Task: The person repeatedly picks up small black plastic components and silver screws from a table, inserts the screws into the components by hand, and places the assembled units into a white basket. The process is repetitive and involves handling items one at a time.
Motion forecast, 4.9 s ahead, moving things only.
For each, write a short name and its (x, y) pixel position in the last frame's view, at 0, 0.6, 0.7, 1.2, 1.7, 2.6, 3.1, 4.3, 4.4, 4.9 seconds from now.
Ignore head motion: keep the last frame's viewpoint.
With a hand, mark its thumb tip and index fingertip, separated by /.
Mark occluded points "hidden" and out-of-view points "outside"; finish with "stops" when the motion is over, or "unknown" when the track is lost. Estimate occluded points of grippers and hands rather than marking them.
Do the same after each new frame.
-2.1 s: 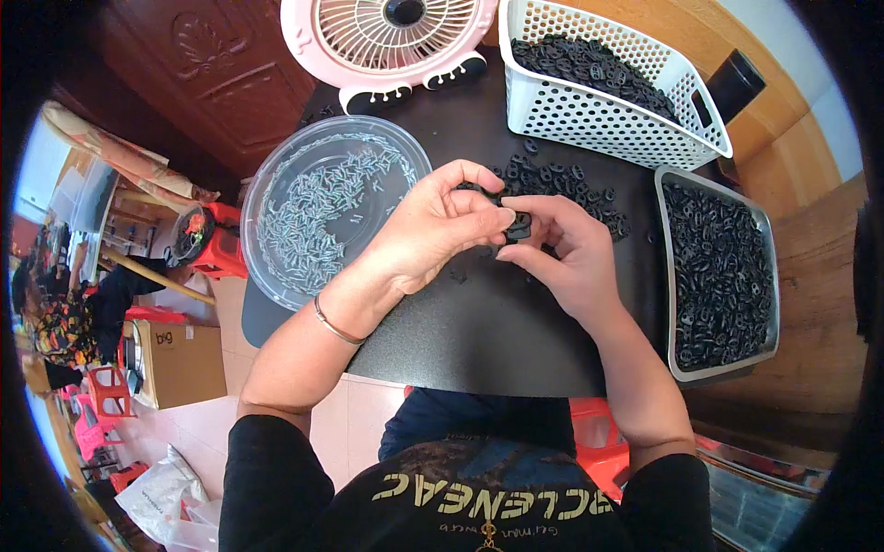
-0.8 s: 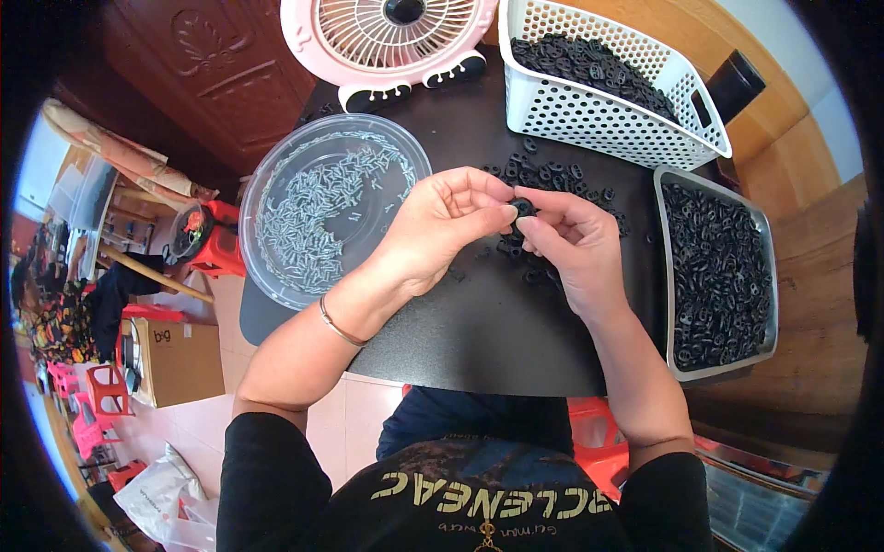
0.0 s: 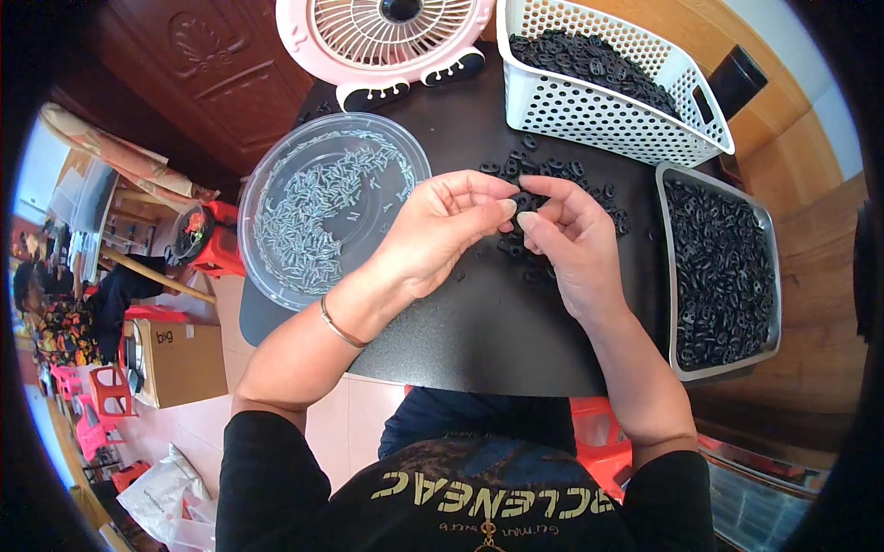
black plastic buckle assembly: (524, 203) (521, 197) (522, 197) (523, 197) (523, 196) (524, 208) (528, 206) (518, 221) stops
left hand: (505, 205)/(512, 192) (503, 201)/(515, 183) (504, 198)/(515, 184) (503, 197)/(512, 184) (504, 199)/(513, 187) (496, 194)/(511, 202) (498, 190)/(512, 201) (510, 206)/(502, 232) stops

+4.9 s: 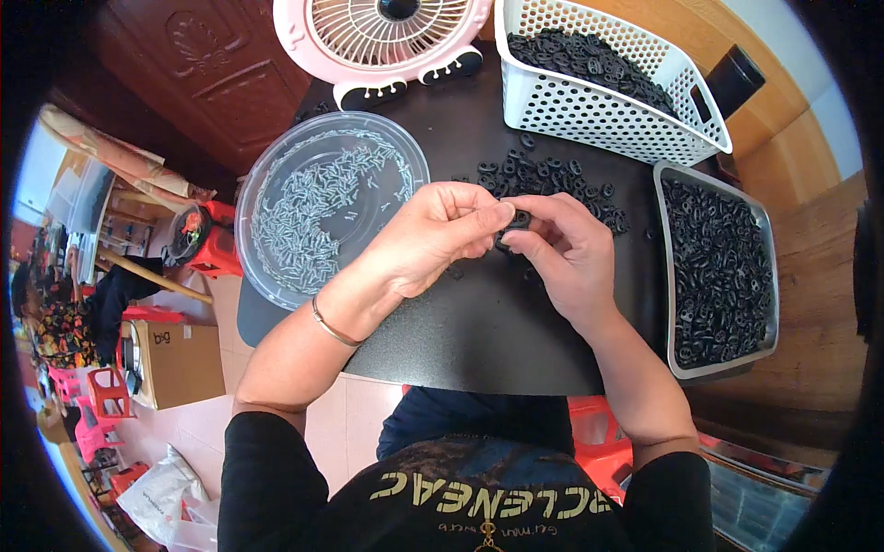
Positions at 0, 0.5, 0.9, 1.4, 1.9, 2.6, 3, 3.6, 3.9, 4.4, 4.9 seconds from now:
black plastic buckle assembly: (518, 219) (520, 213) (522, 219) (522, 192) hidden hidden hidden hidden hidden hidden hidden
small black plastic insert: hidden hidden hidden (481, 251) (481, 251) (481, 251) (481, 251) (481, 251) (481, 251) (481, 251) (499, 235)
left hand: (506, 204)/(501, 226) (505, 193)/(504, 218) (508, 200)/(504, 221) (477, 169)/(483, 163) (459, 150)/(473, 141) (334, 175)/(342, 156) (343, 178)/(349, 169) (337, 214)/(348, 204) (342, 212)/(351, 205) (356, 205)/(353, 201) (510, 172)/(513, 158)
right hand: (509, 238)/(512, 203) (510, 234)/(513, 191) (510, 236)/(516, 200) (514, 212)/(517, 181) (577, 142)/(574, 114) (548, 202)/(548, 175) (547, 204)/(545, 181) (548, 203)/(547, 182) (546, 202)/(544, 182) (534, 216)/(529, 200) (496, 262)/(485, 256)

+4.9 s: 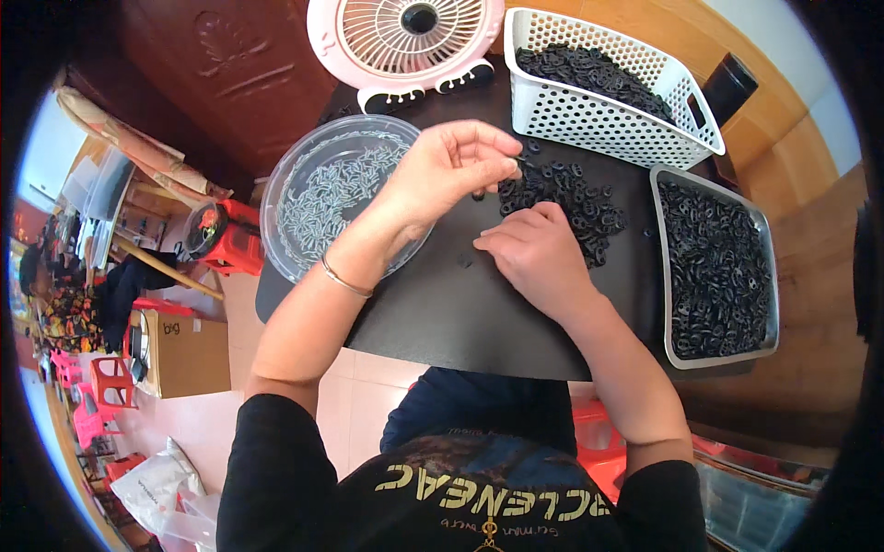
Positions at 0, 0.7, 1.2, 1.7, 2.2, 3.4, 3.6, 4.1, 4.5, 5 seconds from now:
small black plastic insert: (504, 226) (528, 202) (523, 201) (527, 201) (526, 204) (524, 204) (524, 204) (525, 201) (524, 202) (550, 186)
small silver screw: (517, 161) (508, 187) (518, 197) (520, 195) (522, 199) (520, 200) hidden hidden hidden hidden
left hand: (512, 165)/(516, 154) (499, 183)/(508, 176) (510, 194)/(516, 188) (510, 199)/(513, 175) (512, 202)/(514, 175) (515, 198)/(509, 208) (515, 199)/(510, 208) (514, 202)/(512, 202) (512, 201)/(508, 209) (513, 221)/(515, 211)
right hand: (501, 252)/(491, 245) (535, 210)/(531, 191) (538, 212)/(530, 195) (534, 211)/(533, 194) (530, 214)/(534, 199) (533, 213)/(532, 197) (532, 213)/(531, 197) (533, 212)/(531, 198) (531, 212)/(530, 197) (559, 191)/(555, 179)

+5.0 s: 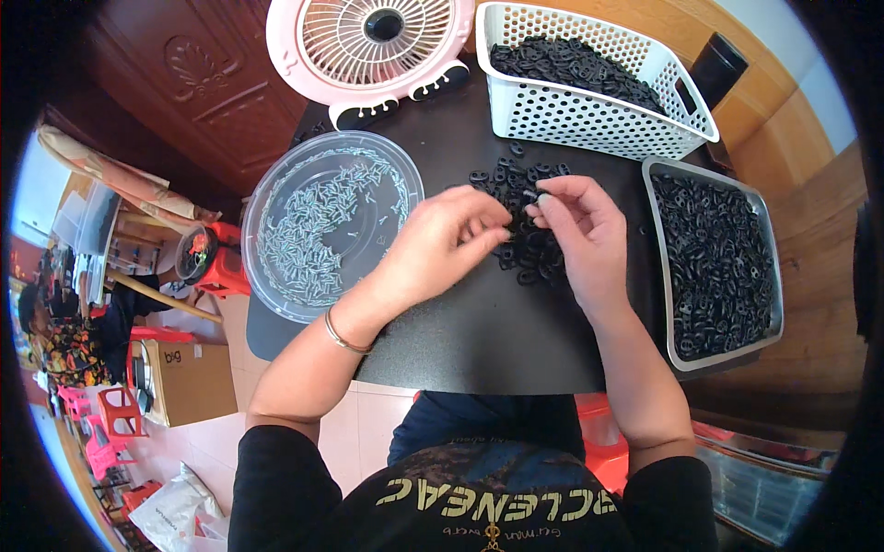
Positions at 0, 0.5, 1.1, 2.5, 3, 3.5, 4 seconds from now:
small black plastic insert: (536, 195) (534, 196) (532, 197) (521, 208) (514, 209) stops
left hand: (500, 236)/(501, 225) (492, 260)/(495, 244) (493, 263)/(502, 248) (492, 210)/(498, 190) (494, 212)/(501, 193) (494, 212)/(501, 195) (496, 216)/(506, 203)
right hand: (546, 201)/(541, 188) (546, 199)/(542, 187) (543, 203)/(539, 189) (529, 216)/(529, 202) (523, 220)/(528, 205) stops

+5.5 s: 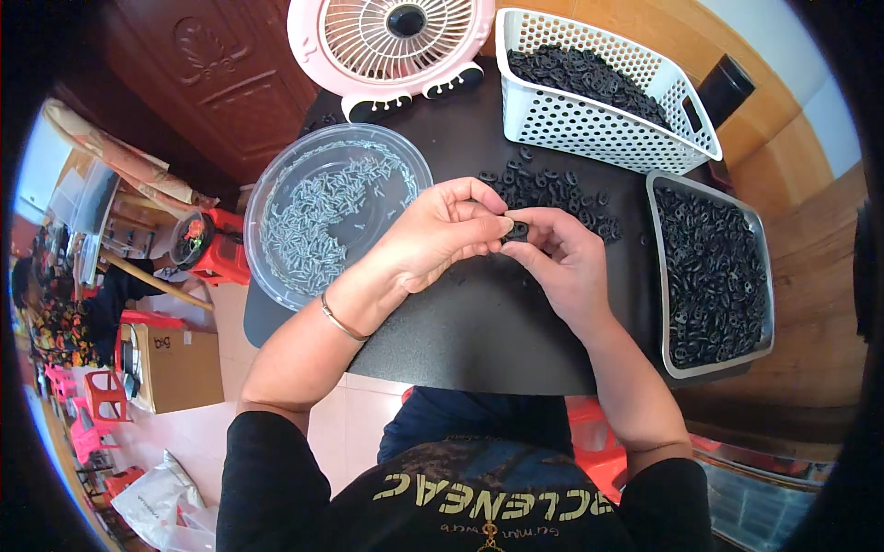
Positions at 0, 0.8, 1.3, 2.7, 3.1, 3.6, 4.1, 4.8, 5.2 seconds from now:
black plastic oval ring: (515, 230) (517, 215) (518, 215) (520, 225) (520, 239) (529, 219) hidden hidden hidden
left hand: (507, 225)/(501, 208) (509, 217)/(506, 196) (506, 214)/(510, 203) (507, 221)/(507, 202) (507, 234)/(508, 205) (526, 371)/(514, 356) outside outside (371, 189)/(383, 177)
right hand: (508, 249)/(513, 216) (521, 231)/(522, 198) (527, 230)/(521, 200) (512, 246)/(520, 206) (511, 257)/(518, 224) (516, 240)/(525, 207) (569, 71)/(596, 48) (566, 168)/(563, 150) (552, 192)/(548, 182)

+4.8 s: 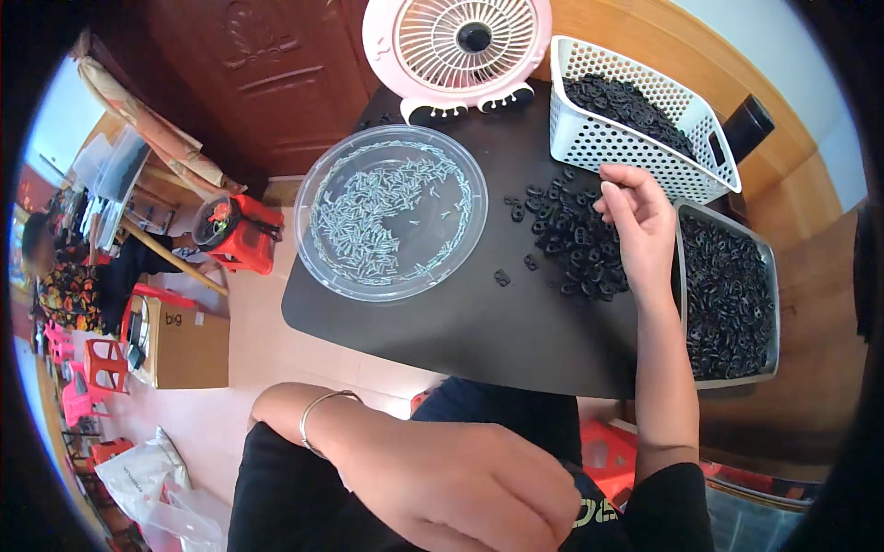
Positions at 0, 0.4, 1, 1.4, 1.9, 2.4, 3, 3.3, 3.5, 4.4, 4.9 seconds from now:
small black plastic insert: (530, 262) (530, 262) (530, 262) (541, 248) (555, 230) (569, 212) stops
small silver screw: hidden hidden hidden hidden (559, 181) (558, 219) (563, 224) (562, 222) (562, 222) (562, 223) (562, 213)
left hand: outside (431, 188)/(443, 178) (425, 193)/(429, 189) (431, 155)/(429, 154) (550, 177)/(557, 172) (549, 212)/(557, 204) (550, 221)/(553, 213) (547, 221)/(549, 203) (548, 221)/(549, 203) (554, 228)/(551, 197) (552, 211)/(551, 216)
right hand: (607, 187)/(605, 171) (592, 208)/(589, 199) (546, 254)/(544, 241) (538, 271)/(526, 256) (544, 260)/(535, 245) (582, 218)/(570, 204) (577, 222)/(570, 216) (576, 223)/(572, 218) (577, 224)/(572, 218) (571, 226)/(569, 224) (578, 217)/(574, 216)

